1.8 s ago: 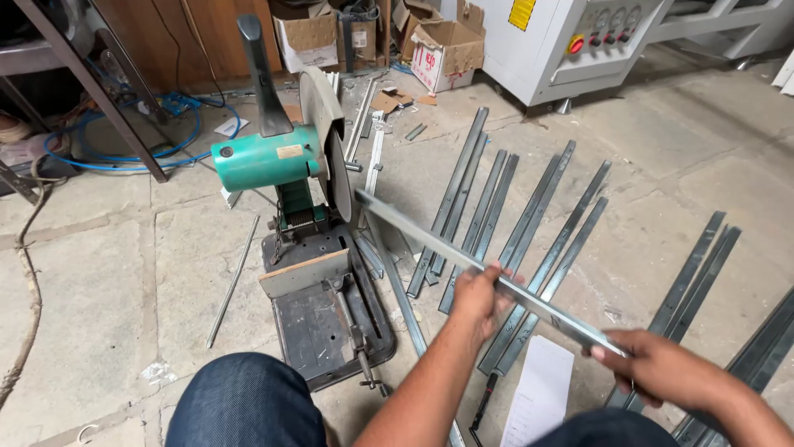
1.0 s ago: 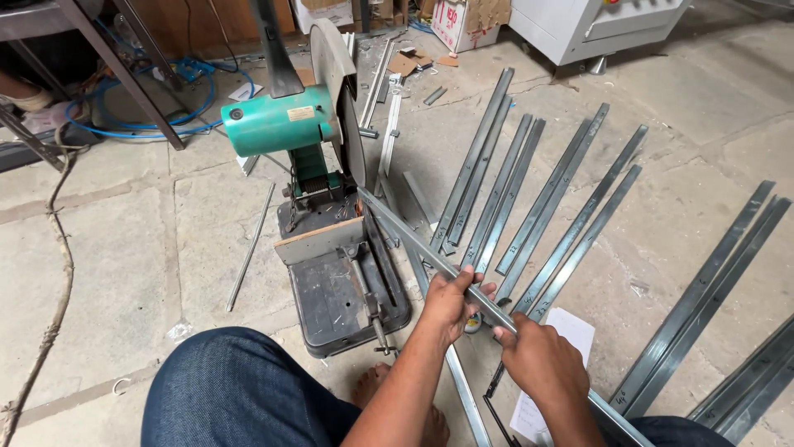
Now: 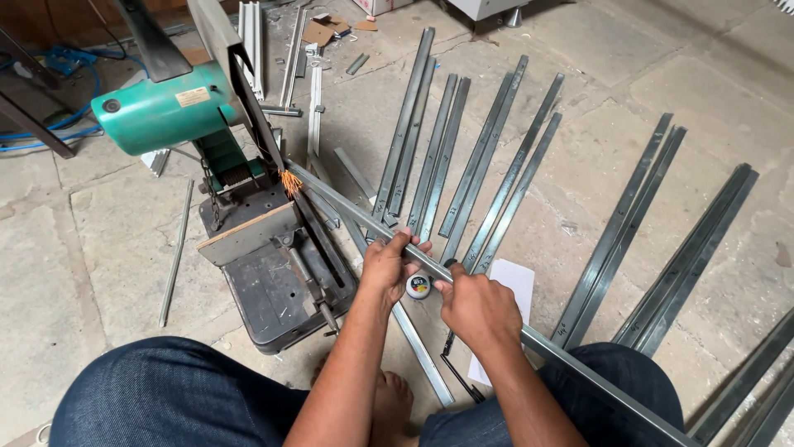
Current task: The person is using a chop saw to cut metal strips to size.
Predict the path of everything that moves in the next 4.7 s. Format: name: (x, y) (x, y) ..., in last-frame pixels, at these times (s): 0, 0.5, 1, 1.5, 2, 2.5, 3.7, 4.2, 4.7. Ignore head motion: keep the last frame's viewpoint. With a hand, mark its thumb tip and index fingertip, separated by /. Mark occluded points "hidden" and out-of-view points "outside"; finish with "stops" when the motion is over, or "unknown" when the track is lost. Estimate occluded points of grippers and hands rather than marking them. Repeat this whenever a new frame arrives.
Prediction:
bunch of galvanized metal strips: (429, 263) (426, 255) (425, 249) (429, 253) (425, 258) (419, 264) (371, 288) stops
left hand: (406, 231)/(410, 233) (406, 223)/(411, 230) (406, 222)/(409, 227) (412, 227)/(412, 227) (407, 227)/(407, 226) (400, 248)/(406, 232) (360, 253)/(364, 258) stops
right hand: (441, 285)/(455, 280) (438, 289)/(459, 282) (441, 293)/(449, 263) (439, 297)/(449, 279) (461, 290)/(460, 280) (443, 297)/(456, 273) (375, 317)/(398, 309) stops

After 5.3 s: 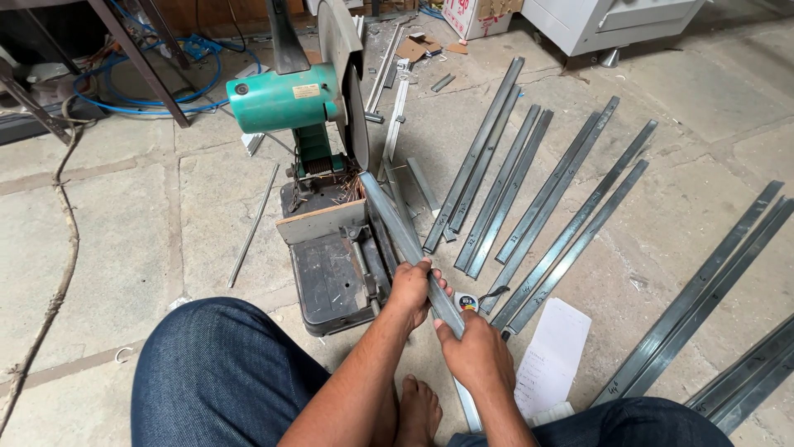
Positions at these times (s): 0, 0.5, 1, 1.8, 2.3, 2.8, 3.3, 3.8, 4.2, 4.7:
bunch of galvanized metal strips: (438, 297) (442, 296) (442, 296) (432, 290) (430, 290) (433, 294) (469, 281) (495, 277) stops
left hand: (428, 257)/(432, 264) (432, 256)/(437, 263) (432, 256)/(437, 263) (424, 251)/(426, 258) (423, 250)/(425, 257) (426, 253)/(428, 259) (453, 247)/(460, 251) (477, 230)/(479, 236) (470, 242)/(474, 232) (473, 236)/(482, 228)
right hand: (438, 324)/(462, 318) (443, 322)/(464, 316) (442, 318)/(458, 317) (428, 310)/(441, 313) (426, 307)/(440, 310) (428, 311)/(439, 319) (474, 308)/(492, 304) (499, 308)/(525, 302) (511, 311)/(529, 296) (524, 320)/(529, 308)

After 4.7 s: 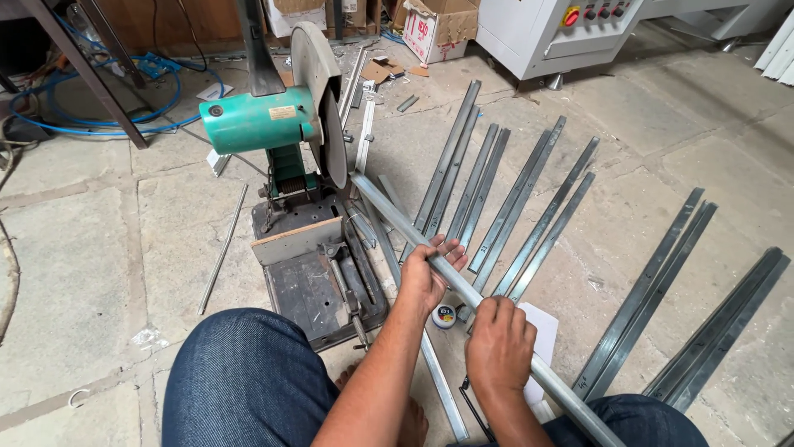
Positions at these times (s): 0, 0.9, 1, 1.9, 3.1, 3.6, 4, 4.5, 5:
bunch of galvanized metal strips: (459, 284) (514, 268) (524, 235) (505, 296) (446, 289) (449, 296) (441, 303) (439, 306) (429, 309)
left hand: (432, 247)/(441, 238) (473, 293)/(467, 260) (482, 273)/(476, 253) (469, 265)/(458, 275) (410, 253)/(426, 253) (410, 259)/(429, 262) (406, 269)/(421, 273) (405, 267)/(419, 270) (398, 268)/(412, 273)
right hand: (484, 322)/(488, 311) (552, 275)/(538, 254) (576, 241)/(564, 199) (519, 343)/(542, 359) (454, 317)/(476, 322) (456, 323)/(476, 329) (447, 332)/(464, 338) (446, 337)/(464, 345) (435, 338)/(452, 338)

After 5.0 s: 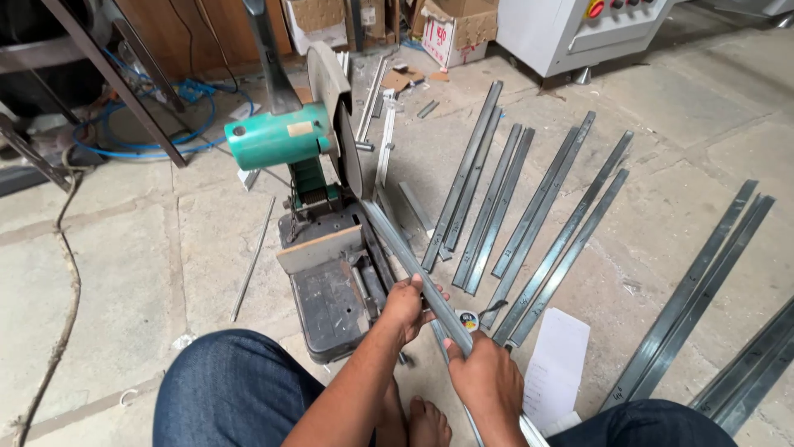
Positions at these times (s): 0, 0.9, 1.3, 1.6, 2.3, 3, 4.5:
bunch of galvanized metal strips: (445, 315) (439, 317) (442, 314) (442, 316) (467, 313) (435, 326) (428, 310)
left hand: (416, 273)/(430, 278) (406, 273)/(423, 279) (409, 272)/(425, 277) (406, 274)/(428, 281) (448, 267)/(451, 268) (424, 288)/(426, 289) (415, 277)/(418, 275)
right hand: (448, 344)/(468, 345) (439, 342)/(459, 349) (441, 337)/(461, 348) (446, 347)/(463, 354) (471, 351)/(495, 354) (438, 362)/(459, 358) (427, 340)/(443, 327)

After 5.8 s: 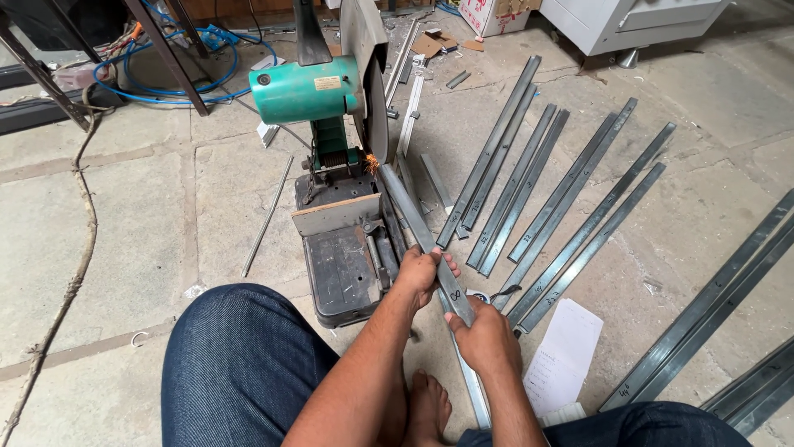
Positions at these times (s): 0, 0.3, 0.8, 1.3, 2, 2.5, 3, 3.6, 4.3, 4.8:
bunch of galvanized metal strips: (452, 288) (450, 289) (449, 288) (447, 289) (448, 288) (450, 288) (448, 289) (449, 287) (451, 290) (470, 282)
left hand: (437, 248)/(439, 247) (437, 249)/(437, 248) (435, 248)/(436, 247) (432, 250)/(431, 245) (434, 250)/(435, 248) (435, 248)/(435, 247) (434, 249)/(434, 247) (433, 247)/(433, 244) (436, 250)/(435, 247) (456, 241)/(457, 244)
right hand: (449, 318)/(463, 303) (448, 317)/(460, 303) (446, 318)/(458, 304) (444, 316)/(459, 300) (445, 318)/(457, 304) (447, 316)/(458, 302) (445, 317)/(461, 302) (445, 315)/(459, 299) (448, 315)/(458, 299) (469, 311)/(483, 288)

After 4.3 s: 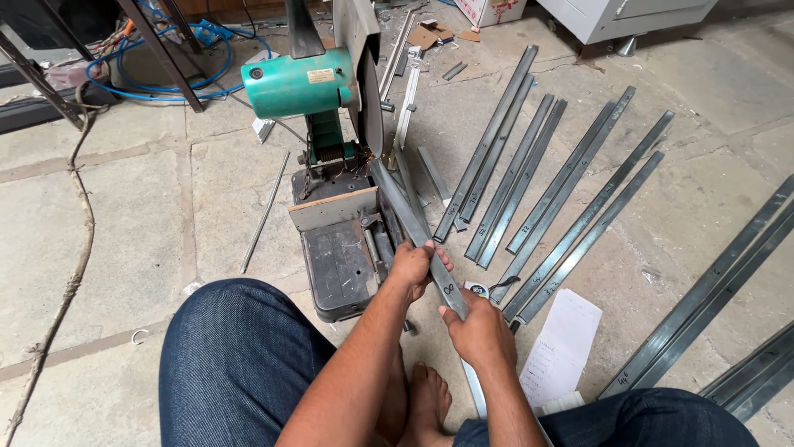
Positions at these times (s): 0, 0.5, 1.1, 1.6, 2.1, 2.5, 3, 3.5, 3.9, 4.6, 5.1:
bunch of galvanized metal strips: (447, 284) (465, 276) (522, 238) (494, 282) (448, 292) (452, 286) (440, 284) (444, 281) (447, 283) (437, 283) (471, 286)
left hand: (431, 244)/(431, 242) (451, 235)/(452, 238) (500, 210)/(504, 217) (481, 245)/(479, 253) (437, 251)/(439, 252) (439, 247)/(441, 250) (428, 246)/(431, 249) (433, 243)/(436, 247) (437, 244)/(438, 245) (432, 245)/(429, 253) (457, 245)/(457, 248)
right hand: (443, 309)/(453, 293) (464, 304)/(478, 282) (547, 269)/(544, 242) (504, 327)/(514, 300) (449, 324)/(458, 307) (450, 317)/(461, 303) (439, 311)/(452, 295) (443, 308)/(456, 293) (445, 309)/(455, 295) (436, 316)/(453, 291) (480, 319)/(489, 309)

